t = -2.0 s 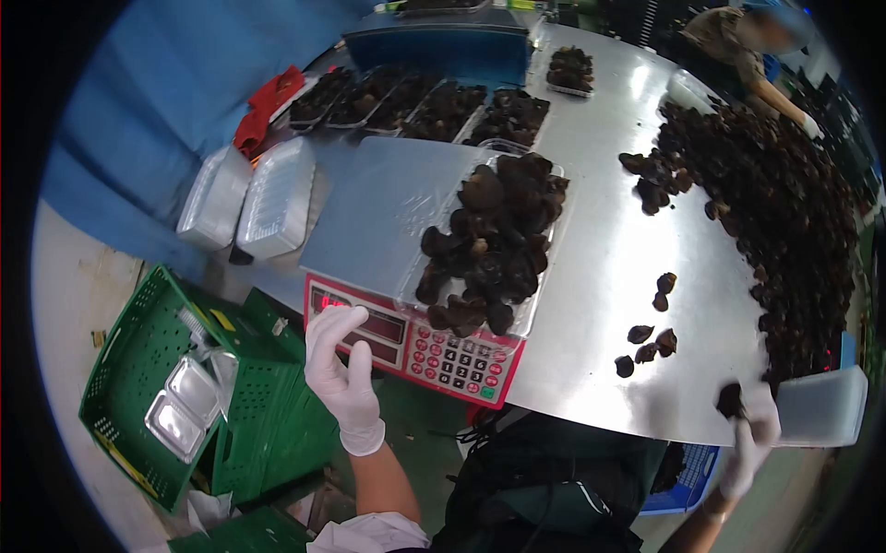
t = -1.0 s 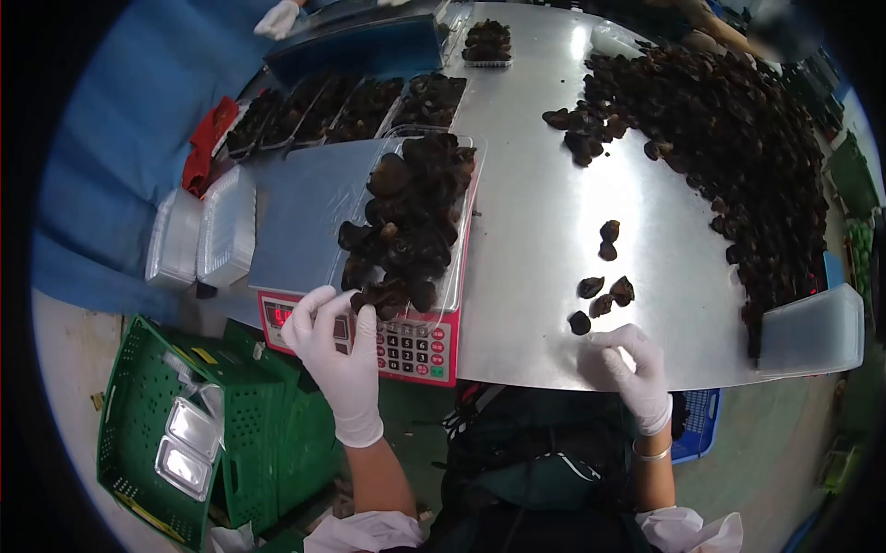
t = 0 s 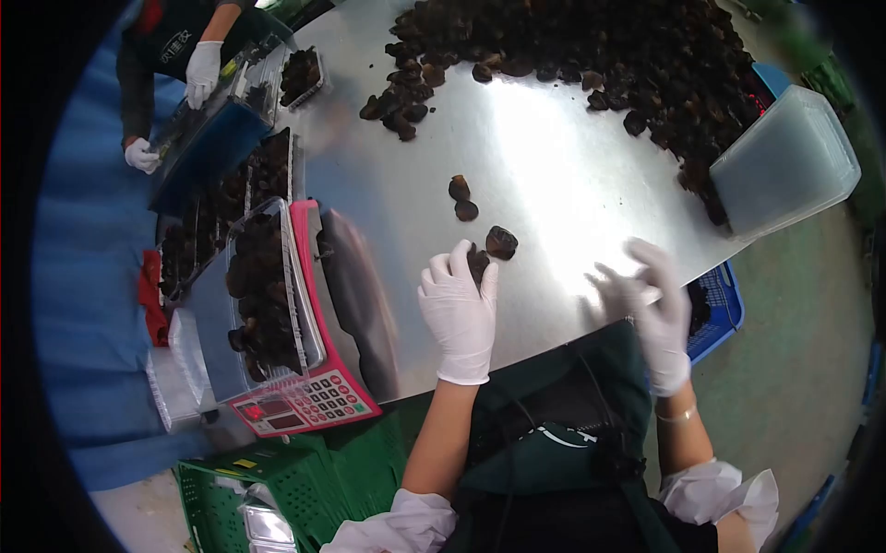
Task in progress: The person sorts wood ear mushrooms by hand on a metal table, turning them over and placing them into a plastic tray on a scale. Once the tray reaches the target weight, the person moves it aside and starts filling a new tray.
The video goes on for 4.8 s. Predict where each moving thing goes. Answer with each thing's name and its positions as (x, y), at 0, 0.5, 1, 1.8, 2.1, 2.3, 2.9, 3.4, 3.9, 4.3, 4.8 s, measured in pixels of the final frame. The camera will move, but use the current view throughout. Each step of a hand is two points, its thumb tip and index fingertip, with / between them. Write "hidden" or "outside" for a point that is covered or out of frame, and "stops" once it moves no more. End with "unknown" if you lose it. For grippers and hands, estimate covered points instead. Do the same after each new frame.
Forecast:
clear plastic tray filled with mushrooms: (266, 293) (266, 293) (266, 293) (266, 293) (266, 293) (266, 293) (266, 293) (266, 293) (269, 292) (213, 184) (238, 192)
small handful of mushrooms: (479, 260) (415, 288) (404, 275) hidden hidden hidden hidden hidden hidden hidden hidden
pair of dark mushrooms: (462, 198) (458, 189) (415, 246) hidden hidden hidden hidden hidden hidden hidden hidden
left hand: (493, 272)/(460, 244) (396, 273)/(416, 263) (393, 255)/(402, 235) (256, 335)/(229, 312) (187, 407)/(187, 366) (179, 461)/(177, 419) (242, 377)/(211, 343) (225, 352)/(225, 329) (237, 319)/(241, 309) (191, 203)/(193, 194) (195, 234)/(196, 224)
right hand: (627, 289)/(627, 252) (454, 201)/(444, 157) (393, 263)/(384, 239) (491, 319)/(469, 297) (483, 323)/(460, 304) (464, 330)/(440, 313) (404, 370)/(355, 339) (326, 309)/(333, 305) (281, 267)/(298, 277) (221, 161)/(233, 168) (281, 161)/(292, 172)

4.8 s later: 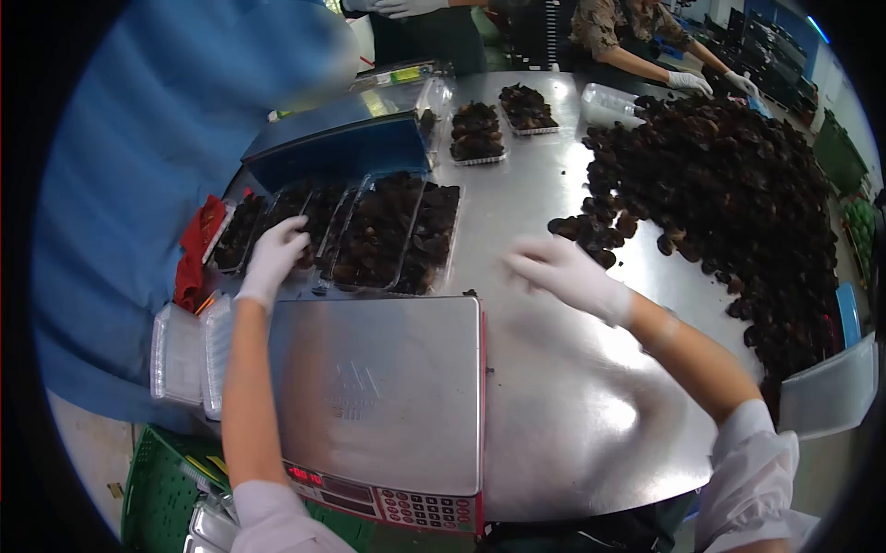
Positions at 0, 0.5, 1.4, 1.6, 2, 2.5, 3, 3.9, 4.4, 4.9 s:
empty clear plastic tray: hidden (228, 344) (224, 345) (224, 345) (293, 336) (333, 347) (337, 360) stops
batch of wood ear mushrooms: hidden hidden hidden hidden hidden (721, 290) (691, 327) (676, 335) (684, 320) (700, 334)
left hand: (305, 241)/(308, 228) (233, 358)/(231, 359) (227, 347)/(231, 365) (226, 351)/(218, 341) (297, 400)/(284, 385) (358, 398)/(349, 399) (664, 409)/(663, 382) unknown
right hand: (509, 263)/(504, 274) (737, 411)/(722, 411) (702, 444)/(698, 437) (700, 442)/(697, 435) (754, 367)/(755, 350) (751, 293)/(765, 282) (756, 314)/(768, 291) (674, 446)/(685, 412) unknown

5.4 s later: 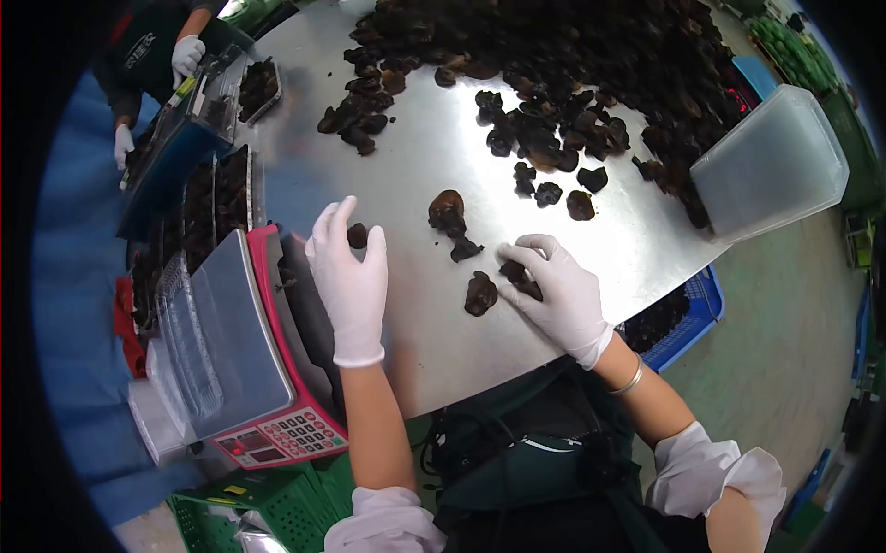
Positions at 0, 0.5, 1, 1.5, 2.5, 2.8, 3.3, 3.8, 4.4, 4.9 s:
dark mushroom piece: (519, 276) (732, 294) hidden hidden hidden hidden hidden hidden hidden hidden
small round mushroom: (357, 236) (392, 228) hidden hidden hidden hidden hidden hidden hidden hidden
batch of wood ear mushrooms: (547, 152) (547, 152) (484, 266) (478, 251) (474, 235) (474, 239) (480, 245) stops
dark mushroom piece: hidden hidden hidden hidden hidden (515, 142) (523, 150) (522, 172) (734, 271) hidden
left hand: (380, 239)/(362, 208) (404, 237)/(393, 207) (505, 269)/(488, 205) (495, 250)/(457, 189) (450, 233)/(432, 188) (438, 224)/(431, 188) (443, 222)/(431, 193) (444, 224)/(433, 195) (432, 223)/(428, 192) (364, 290)/(317, 277)
right hand: (513, 290)/(513, 250) (733, 276)/(748, 262) (541, 248)/(531, 205) (523, 239)/(506, 199) (504, 115)/(500, 105) (539, 203)/(523, 199) (529, 180)/(534, 174) (516, 186)/(516, 178) (729, 299)/(741, 278) (601, 305)/(598, 271)

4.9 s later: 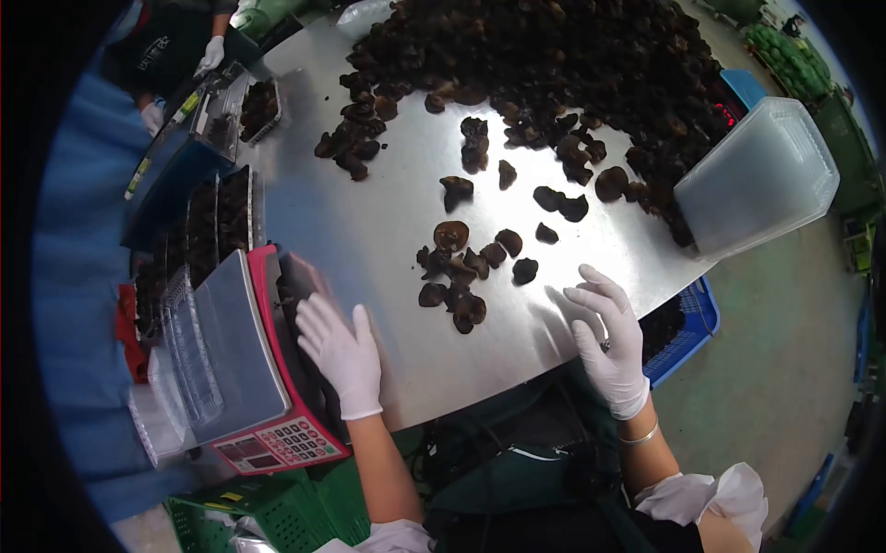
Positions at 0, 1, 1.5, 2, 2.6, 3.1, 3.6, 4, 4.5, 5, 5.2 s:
batch of wood ear mushrooms: (461, 272) (444, 289) (447, 280) (446, 267) (433, 282) (449, 292) (445, 295) (452, 304) stops
left hand: (357, 309)/(313, 296) (415, 262)/(403, 233) (409, 257)/(390, 229) (407, 254)/(388, 227) (402, 253)/(389, 228) (429, 264)/(409, 231) (418, 258)/(403, 232) (421, 277)/(424, 257) (419, 289)/(419, 242) (419, 283)/(417, 243) (407, 267)/(404, 239)
right hand: (576, 326)/(572, 294) (487, 258)/(477, 219) (476, 204)/(464, 169) (463, 279)/(446, 238) (444, 323)/(426, 273) (439, 175)/(432, 160) (463, 266)/(449, 250) (463, 227)/(452, 222) (443, 268)/(434, 265) (516, 199)/(518, 191) (479, 240)/(466, 210)

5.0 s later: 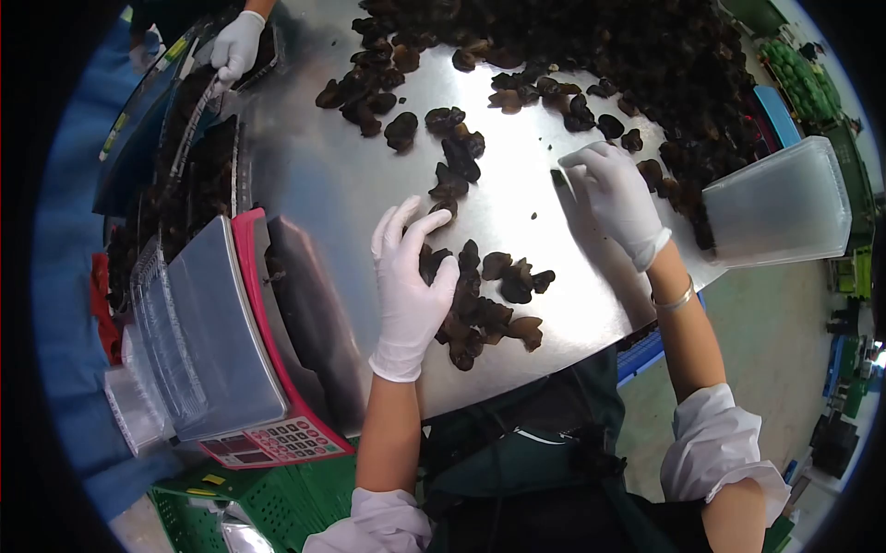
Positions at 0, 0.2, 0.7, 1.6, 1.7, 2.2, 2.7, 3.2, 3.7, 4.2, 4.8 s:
left hand: (443, 264)/(446, 218) (433, 246)/(431, 212) unknown
right hand: (562, 181)/(563, 173) (523, 223)/(507, 186) (581, 206)/(616, 169) (523, 170)/(514, 142) (517, 134)/(508, 104) (520, 71)/(508, 50) (463, 177)/(458, 127) (520, 140)/(512, 132) (676, 263)/(673, 256) (565, 276)/(556, 248) (733, 294)/(749, 272)

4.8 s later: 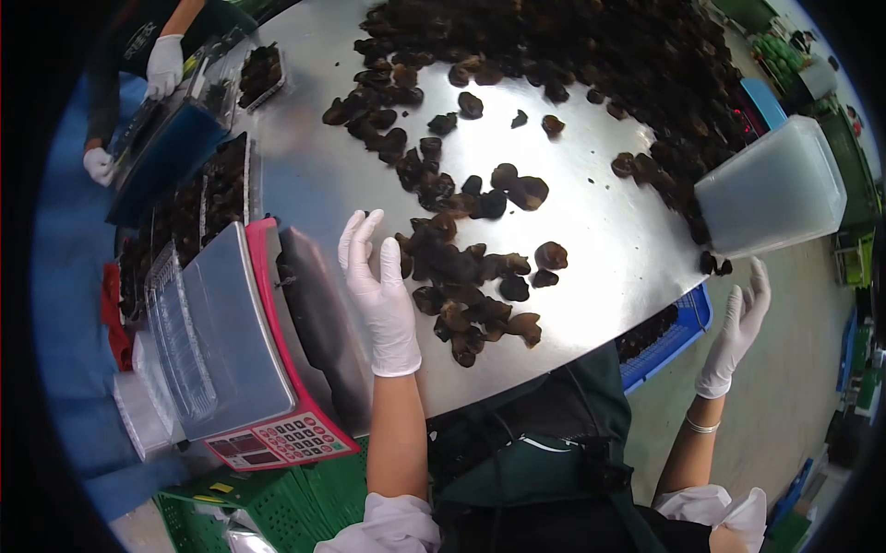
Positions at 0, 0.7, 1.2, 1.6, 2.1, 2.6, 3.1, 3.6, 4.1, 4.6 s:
batch of wood ear mushrooms: (468, 288) (468, 288) (468, 288) (468, 288) (468, 288) (468, 288) (458, 285) (451, 275) (457, 290) (465, 287)
dark mushroom piece: hidden (464, 204) (622, 223) hidden hidden hidden hidden hidden hidden hidden
dark mushroom piece: hidden hidden hidden hidden hidden hidden hidden hidden (444, 235) (681, 247)
left hand: (390, 240)/(381, 215) (399, 238)/(390, 219) (392, 241)/(386, 220) (395, 235)/(392, 216) (409, 237)/(401, 218) (405, 235)/(398, 214) (360, 245)/(362, 224) (368, 236)/(365, 209) (353, 240)/(358, 213) (345, 247)/(351, 219)
right hand: (729, 281)/(744, 257) (461, 219)/(469, 203) (618, 227)/(612, 218) (597, 289)/(604, 245) (517, 221)/(517, 218) (627, 177)/(628, 165) (470, 223)/(445, 196) (452, 213)/(432, 190) (436, 246)/(429, 232) (694, 238)/(674, 228)

